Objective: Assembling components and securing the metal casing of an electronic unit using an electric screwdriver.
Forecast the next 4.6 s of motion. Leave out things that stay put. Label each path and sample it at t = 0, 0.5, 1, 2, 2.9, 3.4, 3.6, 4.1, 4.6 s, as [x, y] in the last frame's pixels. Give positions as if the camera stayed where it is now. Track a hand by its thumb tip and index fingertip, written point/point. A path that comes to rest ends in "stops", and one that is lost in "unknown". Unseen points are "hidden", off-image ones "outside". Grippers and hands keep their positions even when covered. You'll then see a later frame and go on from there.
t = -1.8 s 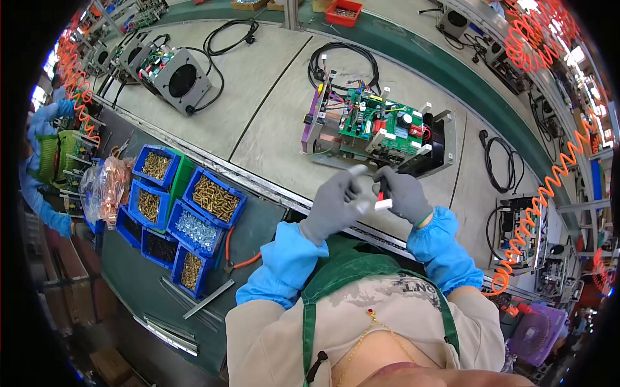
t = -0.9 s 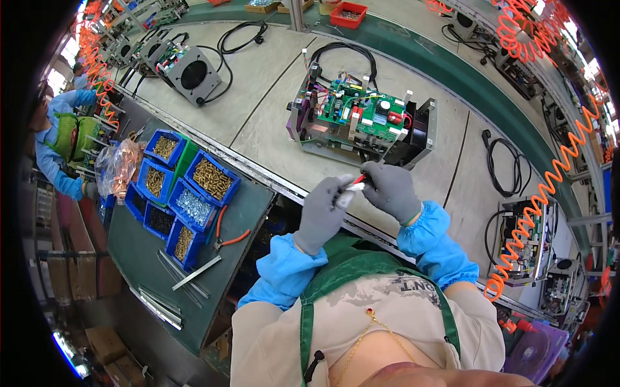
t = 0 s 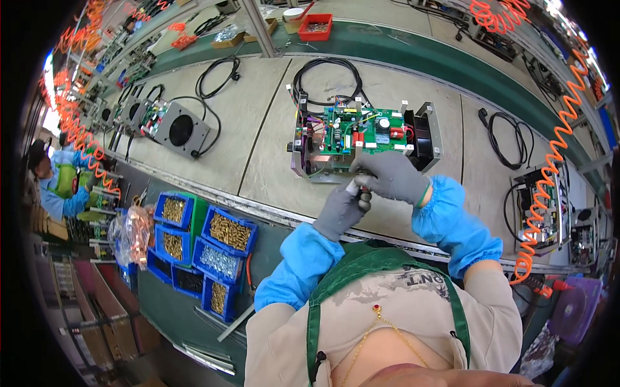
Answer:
small white connector with red lead: [363, 189] [357, 190] [352, 166] hidden hidden hidden hidden hidden hidden
left hand: [352, 178]/[364, 179] [348, 129]/[343, 123] [328, 169]/[329, 161] [358, 160]/[366, 160] [361, 158]/[364, 153] stops
right hand: [360, 179]/[357, 170] [361, 187]/[363, 185] [357, 168]/[354, 160] [363, 141]/[364, 139] [357, 140]/[359, 135] [358, 140]/[356, 131] stops

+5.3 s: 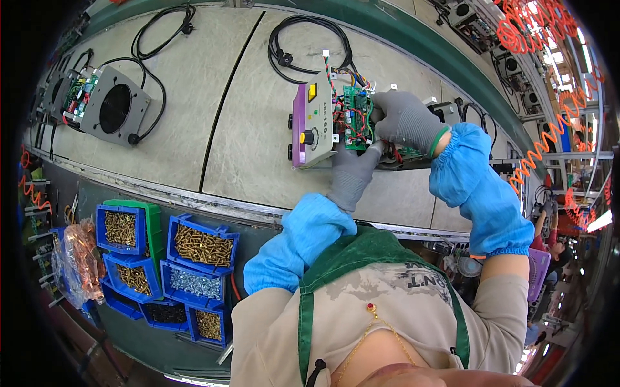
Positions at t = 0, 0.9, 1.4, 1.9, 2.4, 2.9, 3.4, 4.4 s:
silver power screwdriver: hidden hidden hidden [433, 245] [445, 246] [396, 242] [382, 227] [379, 246]
left hand: [379, 143]/[374, 135] [378, 153]/[365, 141] [299, 181]/[285, 170] [328, 204]/[319, 192] [403, 242]/[401, 221] [376, 235]/[378, 223] [207, 306]/[200, 303] [308, 188]/[317, 188]
right hand: [382, 129]/[379, 115] [382, 135]/[387, 129] [443, 153]/[455, 133] [437, 241]/[447, 237] [463, 255]/[460, 241] [413, 251]/[384, 242] [396, 229]/[375, 224] [398, 276]/[376, 227]

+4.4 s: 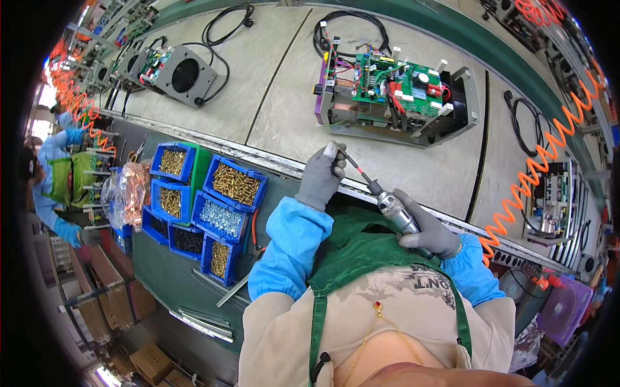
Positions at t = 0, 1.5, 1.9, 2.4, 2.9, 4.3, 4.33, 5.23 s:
silver power screwdriver: [393, 210] [382, 216] [377, 215] [375, 210] [358, 196] [388, 218] [389, 218] [388, 236]
small brass screw: [337, 146] [358, 151] [353, 151] [351, 146] [346, 129] hidden hidden [362, 169]
left hand: [331, 143]/[343, 147] [347, 138]/[348, 135] [346, 143]/[345, 139] [344, 137]/[343, 131] [338, 129]/[337, 121] [356, 172]/[355, 163] [356, 171]/[356, 163] [351, 160]/[358, 166]
right hand: [406, 246]/[395, 192] [382, 240]/[385, 200] [376, 239]/[379, 201] [375, 235]/[377, 198] [351, 217]/[362, 181] [379, 238]/[392, 206] [380, 240]/[393, 208] [384, 261]/[393, 220]

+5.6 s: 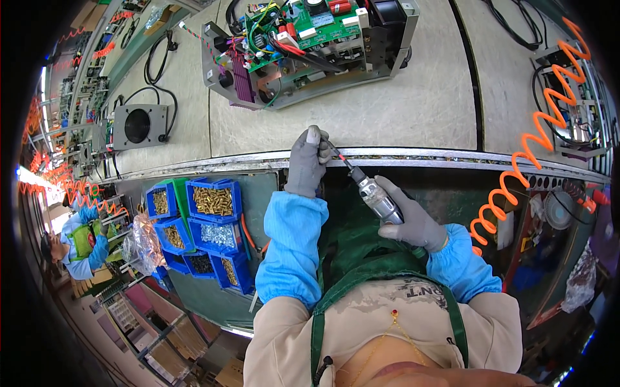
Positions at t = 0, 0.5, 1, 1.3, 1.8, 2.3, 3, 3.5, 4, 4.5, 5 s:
open electronic unit with purple panel: [304, 46] [304, 46] [313, 45] [321, 50] stops
silver power screwdriver: [377, 199] [373, 199] [388, 187] [392, 191] [388, 193] [367, 184] [342, 172] [336, 171] [326, 178] stops
small brass screw: [325, 140] [333, 125] [342, 109] [350, 114] [345, 117] [320, 118] [307, 104] [302, 103] hidden hidden hidden
left hand: [310, 128]/[323, 136] [314, 128]/[322, 131] [279, 103]/[260, 105] [309, 134]/[296, 127] [302, 117]/[302, 106] [305, 114]/[300, 105] [297, 110]/[292, 101] [296, 104]/[291, 92] [299, 100]/[292, 98] [295, 104]/[290, 100] [293, 103]/[288, 102]
right hand: [382, 233]/[380, 178] [380, 229]/[370, 183] [393, 219]/[388, 165] [394, 218]/[392, 170] [393, 224]/[389, 174] [374, 215]/[368, 167] [339, 199]/[344, 154] [333, 200]/[338, 156] [318, 201]/[326, 158] [323, 200]/[328, 155] [316, 199]/[324, 155]

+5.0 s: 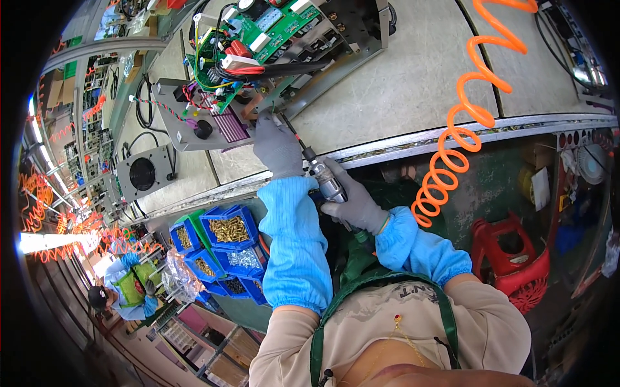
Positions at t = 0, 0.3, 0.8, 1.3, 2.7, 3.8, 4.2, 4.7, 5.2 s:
silver power screwdriver: [328, 182] [327, 180] [330, 181] [329, 179] [391, 168] [336, 225] [324, 230] [319, 233] [307, 200]
brass screw: hidden hidden hidden hidden hidden [253, 189] [245, 199] [236, 186] [226, 173]
left hand: [276, 114]/[271, 114] [274, 115]/[269, 113] [276, 117]/[267, 108] [275, 114]/[272, 113] [303, 147]/[293, 136] [251, 198]/[252, 187] [240, 198]/[242, 190] [242, 217]/[246, 210] [289, 288]/[287, 282]
right hand: [326, 209]/[325, 160] [327, 208]/[326, 158] [331, 210]/[329, 161] [328, 209]/[328, 159] [390, 173]/[388, 144] [359, 263]/[327, 197] [347, 265]/[317, 201] [337, 272]/[313, 203] [324, 246]/[306, 167]

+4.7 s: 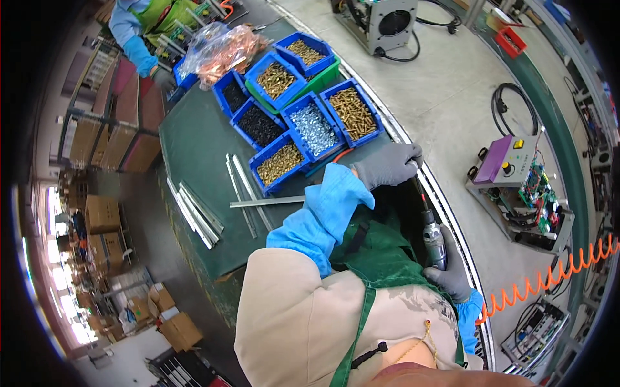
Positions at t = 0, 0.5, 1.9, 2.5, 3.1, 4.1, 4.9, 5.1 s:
silver power screwdriver: [434, 244] [459, 231] [491, 306] [514, 330] [519, 324] [504, 297] [513, 290] [513, 288]
long silver metal strip: [268, 201] [272, 203] [458, 192] [513, 243] [535, 212] [535, 209] [534, 205] [543, 215]
brass screw: [442, 158] [449, 147] [544, 254] [568, 292] [571, 285] [542, 239] [550, 238] hidden
left hand: [413, 164]/[417, 166] [295, 207]/[298, 200] [441, 188]/[448, 182] [499, 244]/[501, 238] [531, 215]/[542, 213] [533, 213]/[542, 210] [532, 213]/[544, 208] [523, 211]/[538, 196]
right hand: [426, 274]/[442, 227] [453, 262]/[466, 217] [469, 320]/[501, 301] [504, 348]/[521, 324] [506, 342]/[524, 317] [492, 316]/[510, 288] [509, 309]/[518, 281] [511, 310]/[515, 282]

